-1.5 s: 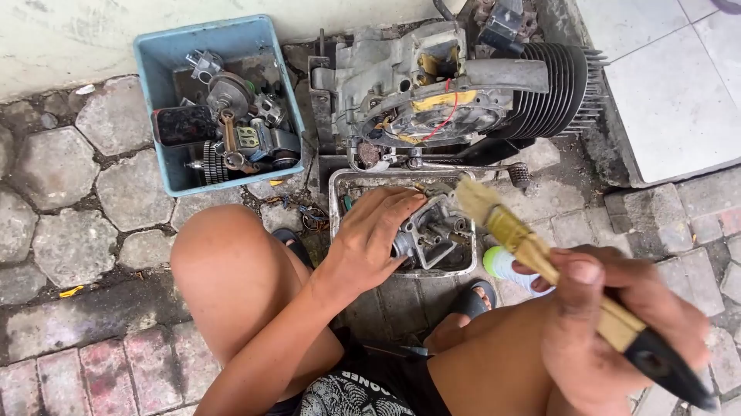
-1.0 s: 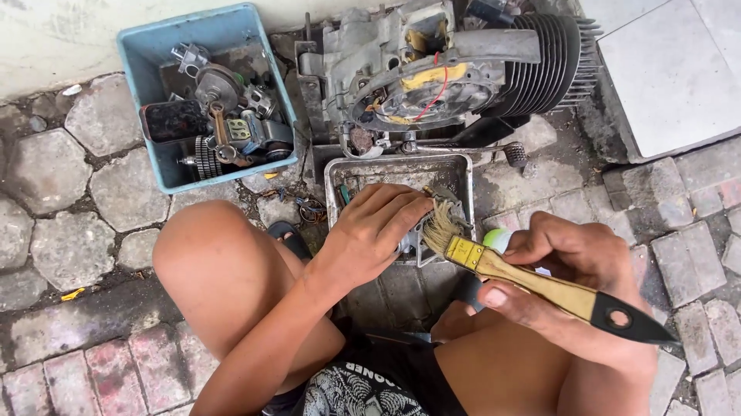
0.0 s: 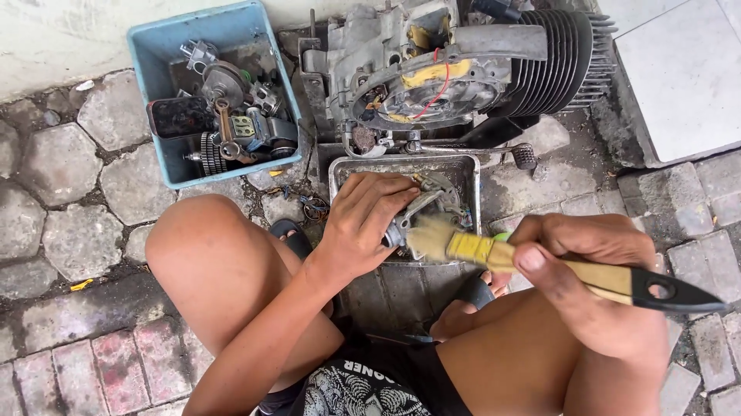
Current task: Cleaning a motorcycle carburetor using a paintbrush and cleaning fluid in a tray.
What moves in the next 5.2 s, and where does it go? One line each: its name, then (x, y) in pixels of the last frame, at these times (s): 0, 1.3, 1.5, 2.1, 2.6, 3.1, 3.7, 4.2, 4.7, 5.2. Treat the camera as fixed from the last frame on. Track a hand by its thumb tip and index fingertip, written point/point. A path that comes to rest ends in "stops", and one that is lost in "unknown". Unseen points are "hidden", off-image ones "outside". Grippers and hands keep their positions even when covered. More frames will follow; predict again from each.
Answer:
grey metal carburetor: (412, 217) (413, 211) (423, 208) (406, 195) (407, 197) (392, 181) (398, 178) (392, 171) (382, 157) (389, 160)
wooden paintbrush with black handle tip: (556, 268) (531, 252) (537, 269) (499, 277) (511, 257) (487, 240) (472, 237) (476, 255) (483, 252) (524, 232)
left hand: (417, 211)/(413, 193) (412, 216)/(393, 194) (432, 224)/(399, 197) (416, 215)/(394, 175) (419, 229)/(399, 178) (414, 214)/(387, 176) (421, 212)/(395, 176) (409, 206)/(372, 170) (404, 192)/(356, 157) (413, 195)/(361, 164)
right hand: (517, 246)/(583, 289) (491, 228)/(489, 267) (517, 259)/(502, 293) (458, 265)/(504, 291) (473, 237)/(502, 277) (466, 230)/(463, 201) (450, 228)/(440, 204) (450, 242)/(437, 223) (457, 243)/(448, 231) (501, 221)/(499, 195)

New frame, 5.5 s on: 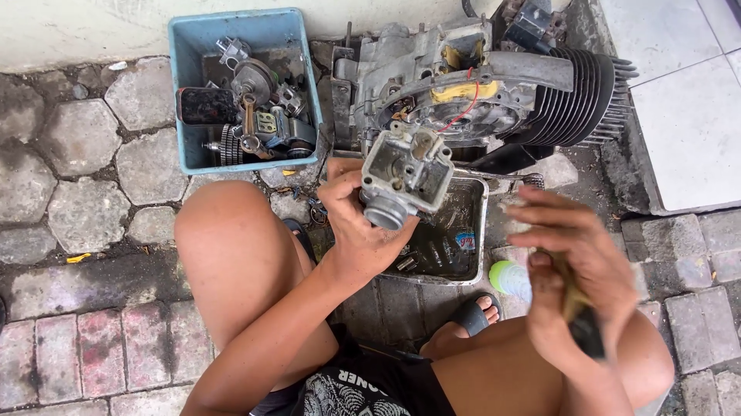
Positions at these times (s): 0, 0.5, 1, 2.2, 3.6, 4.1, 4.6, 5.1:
grey metal carburetor: (405, 173) (434, 193) (440, 198) (446, 192) (451, 196) (459, 202) (458, 203) (463, 207)
wooden paintbrush with black handle tip: (562, 283) (486, 282) (499, 276) (486, 270) (491, 259) (491, 282) (488, 285) (505, 276)
left hand: (409, 206)/(360, 184) (438, 217)/(391, 197) (441, 224)/(400, 203) (444, 214)/(413, 186) (422, 217)/(439, 177) (450, 222)/(432, 190) (446, 229)/(433, 191) (443, 230)/(435, 188)
right hand: (540, 250)/(517, 248) (455, 246)/(455, 233) (467, 241)/(448, 258) (467, 235)/(446, 250) (485, 224)/(453, 236) (481, 242)/(477, 271) (472, 250)/(469, 255) (485, 245)/(470, 276)

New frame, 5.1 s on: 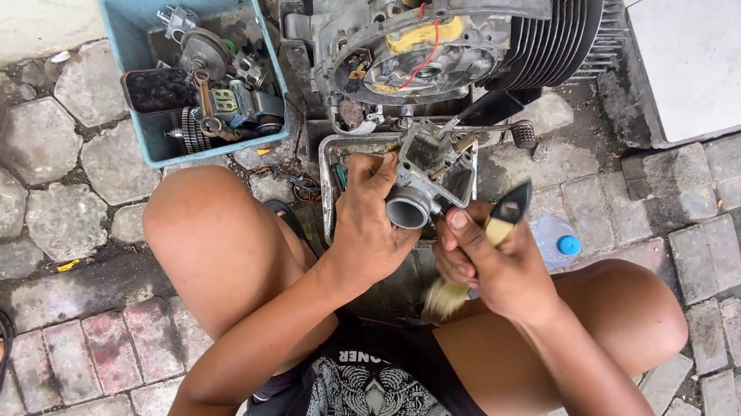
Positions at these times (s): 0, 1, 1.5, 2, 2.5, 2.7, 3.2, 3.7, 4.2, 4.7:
grey metal carburetor: (428, 176) (430, 168) (426, 225) (429, 215) (447, 205) (460, 221) (416, 205) (382, 169) (378, 170) (382, 175)
wooden paintbrush with black handle tip: (479, 248) (464, 266) (479, 283) (484, 297) (490, 289) (521, 277) (510, 249) (463, 249) (456, 259) (476, 260)
left hand: (413, 202)/(393, 159) (420, 192)/(392, 164) (404, 221)/(377, 218) (431, 251)/(392, 203) (436, 234)/(416, 189) (415, 245)/(425, 156) (397, 171)/(409, 175) (356, 153)/(366, 144) (353, 149)/(361, 144) (349, 141)/(365, 150)
right hand: (454, 216)/(443, 252) (461, 208)/(452, 246) (435, 291)/(429, 293) (431, 261)/(464, 289) (461, 250)/(455, 269) (494, 243)/(488, 268) (491, 238)/(467, 244) (452, 240)/(439, 233) (443, 262)/(432, 255) (460, 273)/(448, 257)

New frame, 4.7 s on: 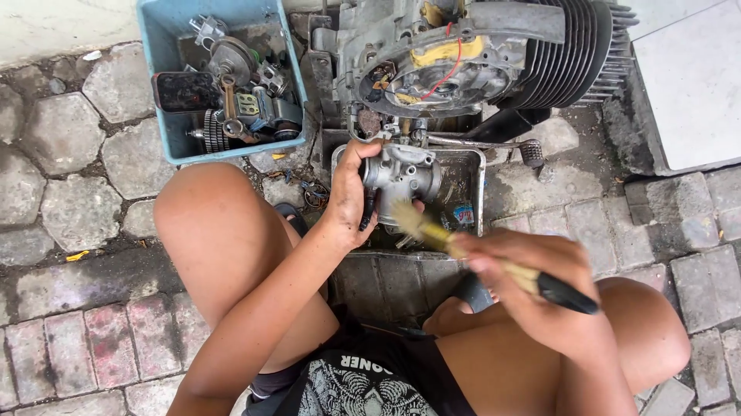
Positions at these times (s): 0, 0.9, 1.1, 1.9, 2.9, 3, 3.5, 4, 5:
grey metal carburetor: (401, 179) (419, 191) (411, 188) (389, 167) (375, 150) (375, 151) (381, 150) (372, 144) (371, 148)
wooden paintbrush with black handle tip: (491, 259) (515, 248) (534, 212) (475, 238) (464, 240) (456, 231) (452, 266) (445, 258) (457, 265)
left hand: (372, 145)/(386, 156) (418, 149)/(423, 152) (408, 144)/(413, 143) (363, 126)/(412, 143) (329, 122)/(405, 126) (330, 121)/(403, 124) (336, 127)/(405, 126) (326, 124)/(395, 120) (326, 128)/(392, 123)
right hand: (476, 270)/(464, 256) (497, 250)/(475, 252) (515, 207)/(513, 191) (457, 253)/(451, 229) (444, 244)/(440, 222) (445, 230)/(438, 220) (437, 275)/(429, 251) (428, 269)/(428, 240) (448, 275)/(436, 253)

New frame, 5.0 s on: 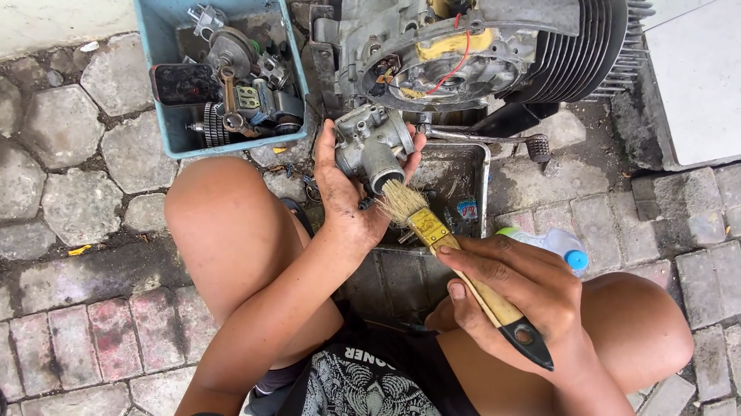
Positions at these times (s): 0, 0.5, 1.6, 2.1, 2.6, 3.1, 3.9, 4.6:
grey metal carburetor: (374, 146) (374, 148) (379, 154) (384, 157) (390, 161) (393, 164) (366, 150) (375, 149)
wooden paintbrush with black handle tip: (463, 270) (459, 262) (433, 270) (426, 259) (422, 259) (412, 253) (434, 257) (483, 265)
left hand: (328, 124)/(396, 119) (327, 126)/(392, 121) (334, 132)/(383, 123) (339, 131)/(386, 127) (352, 127)/(379, 129) (361, 126)/(376, 136) (320, 128)/(353, 121) (332, 125)/(403, 129)
right hand: (454, 281)/(442, 258) (453, 265)/(441, 242) (418, 274)/(416, 249) (409, 260)/(411, 227) (408, 256)/(407, 238) (398, 237)/(393, 223) (421, 265)/(406, 240) (470, 271)/(465, 251)

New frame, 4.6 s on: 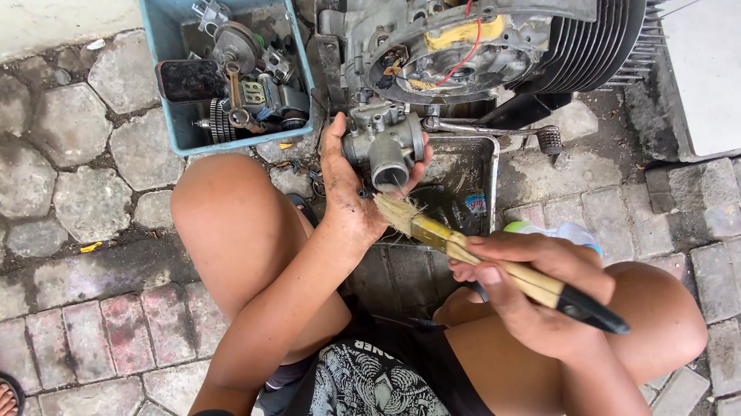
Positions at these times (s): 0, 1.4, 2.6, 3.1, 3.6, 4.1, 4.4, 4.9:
grey metal carburetor: (383, 143) (384, 143) (396, 166) (400, 178) (388, 164) (399, 173) (389, 163) (390, 155)
wooden paintbrush with black handle tip: (496, 261) (459, 249) (508, 257) (493, 242) (473, 258) (456, 244) (453, 234) (453, 226)
left hand: (338, 119)/(411, 122) (342, 120)/(367, 127) (427, 149)/(387, 115) (385, 124)/(394, 129) (374, 122)/(360, 137) (388, 127)/(377, 149) (369, 116)/(365, 143) (369, 120)/(358, 143)
right hand: (482, 268)/(477, 247) (445, 265)/(442, 244) (488, 248)/(493, 261) (483, 250)/(473, 231) (441, 258)/(424, 226) (415, 223)/(416, 215) (413, 208)/(422, 199) (427, 202)/(428, 200)

